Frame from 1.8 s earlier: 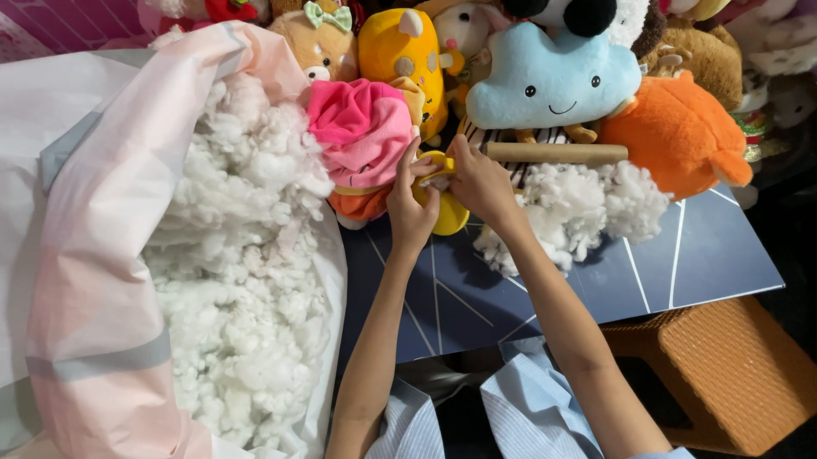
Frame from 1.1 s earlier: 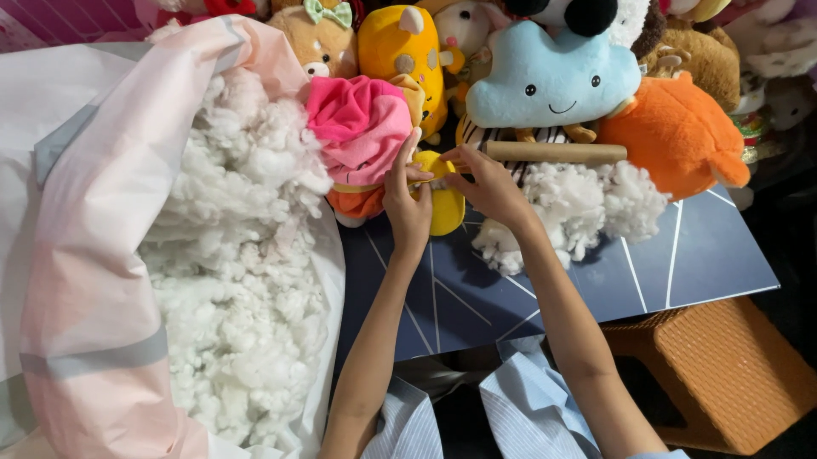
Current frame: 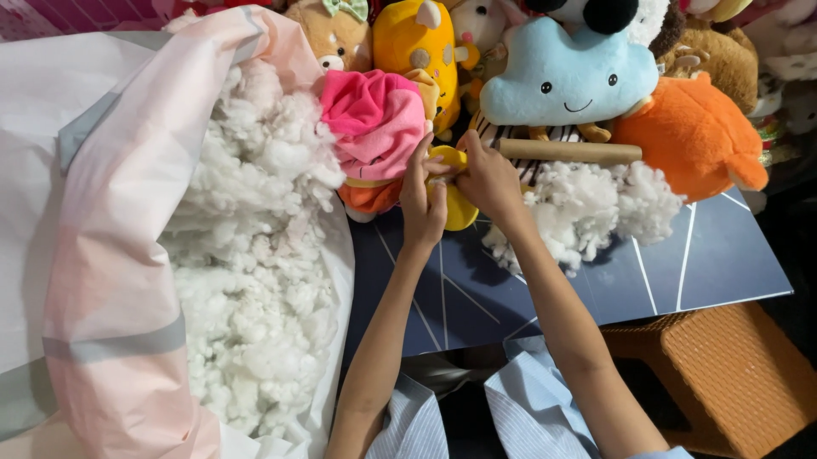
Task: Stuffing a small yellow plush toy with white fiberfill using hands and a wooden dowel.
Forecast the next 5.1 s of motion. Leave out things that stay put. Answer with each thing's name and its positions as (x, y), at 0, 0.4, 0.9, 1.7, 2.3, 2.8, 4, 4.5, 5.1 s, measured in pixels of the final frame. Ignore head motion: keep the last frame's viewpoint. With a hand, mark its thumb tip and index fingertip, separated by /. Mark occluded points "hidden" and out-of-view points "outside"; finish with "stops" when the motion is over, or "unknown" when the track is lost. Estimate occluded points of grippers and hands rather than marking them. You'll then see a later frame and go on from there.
left hand: (441, 182)/(431, 134) (443, 181)/(442, 134) (440, 173)/(422, 125) (443, 170)/(410, 127) (445, 171)/(405, 126) (455, 166)/(419, 129) (447, 166)/(414, 131) (450, 173)/(403, 127) (450, 170)/(397, 129)

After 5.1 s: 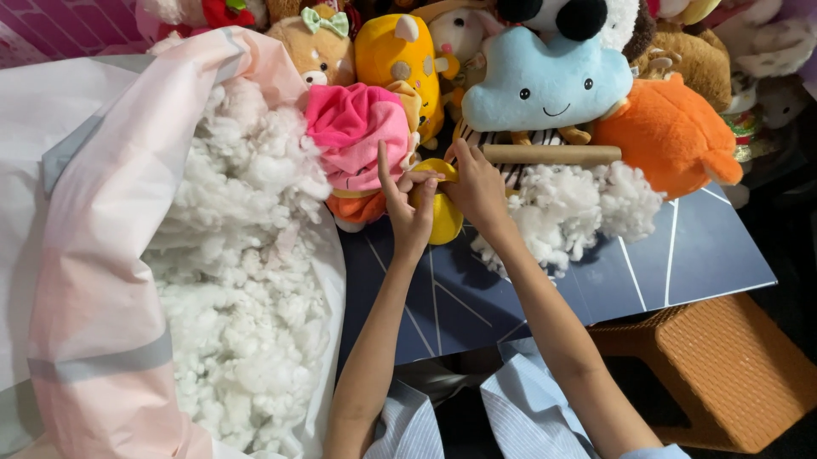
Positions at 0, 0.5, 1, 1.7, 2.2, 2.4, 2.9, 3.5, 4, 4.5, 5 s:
tuft of white fiberfill: hidden hidden hidden hidden hidden hidden hidden (554, 184) (516, 169) (445, 187) (454, 199)
left hand: (433, 178)/(379, 141) (424, 174)/(377, 143) (430, 188)/(402, 142) (416, 192)/(411, 148) (415, 190)/(405, 148) (417, 190)/(406, 148) (423, 194)/(415, 147) (439, 197)/(441, 191) (443, 196)/(447, 184) stops
right hand: (440, 182)/(448, 158) (436, 182)/(445, 160) (441, 179)/(440, 157) (428, 194)/(449, 163) (441, 185)/(445, 159) (492, 171)/(488, 149) (563, 240)/(557, 228) (575, 194)/(577, 173) (523, 176)/(538, 160) (458, 210)/(448, 183) (464, 202)/(466, 196)

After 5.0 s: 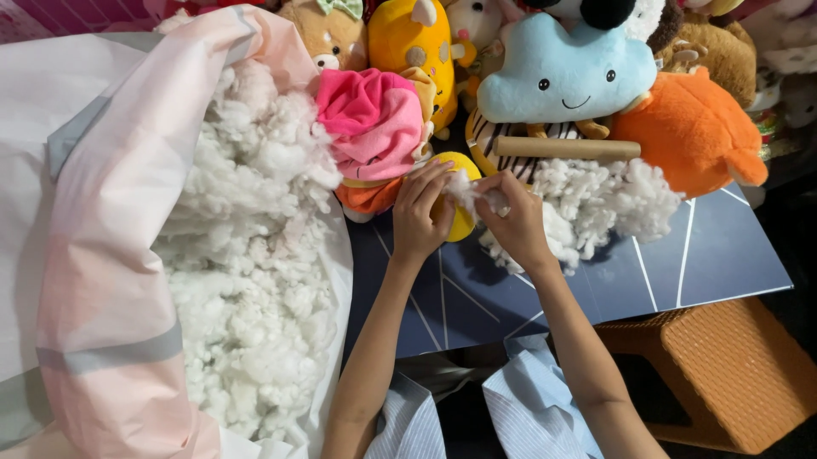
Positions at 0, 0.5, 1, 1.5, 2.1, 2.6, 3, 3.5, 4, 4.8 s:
tuft of white fiberfill: (467, 193) (468, 182) (474, 183) (463, 189) hidden hidden hidden hidden (452, 204) hidden
left hand: (452, 192)/(459, 175) (457, 186)/(461, 172) (454, 182)/(459, 175) (450, 189)/(454, 167) (448, 187)/(442, 148) (438, 200)/(450, 162) (439, 199)/(453, 168) (446, 193)/(456, 168) (432, 204)/(441, 171) (443, 201)/(458, 169)
right hand: (478, 195)/(480, 190) (471, 186)/(458, 140) (466, 192)/(478, 167) (458, 184)/(467, 145) (465, 178)/(464, 159) (456, 192)/(466, 172) (447, 198)/(453, 162) (466, 191)/(465, 167) (456, 207)/(454, 163) (471, 197)/(463, 164)

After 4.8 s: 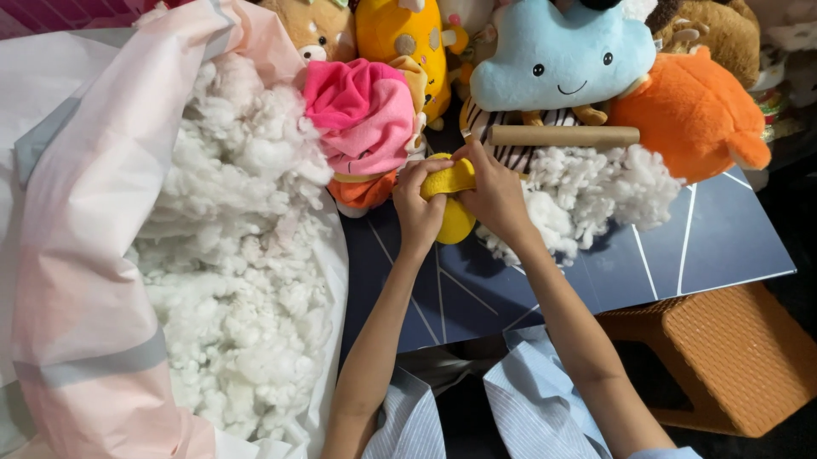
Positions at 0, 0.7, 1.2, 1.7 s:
left hand: (436, 195)/(451, 162) (435, 192)/(438, 156) (424, 192)/(434, 163) (431, 189)/(441, 161)
right hand: (466, 190)/(456, 157) (450, 185)/(444, 150) (445, 191)/(439, 160) (466, 184)/(455, 160)

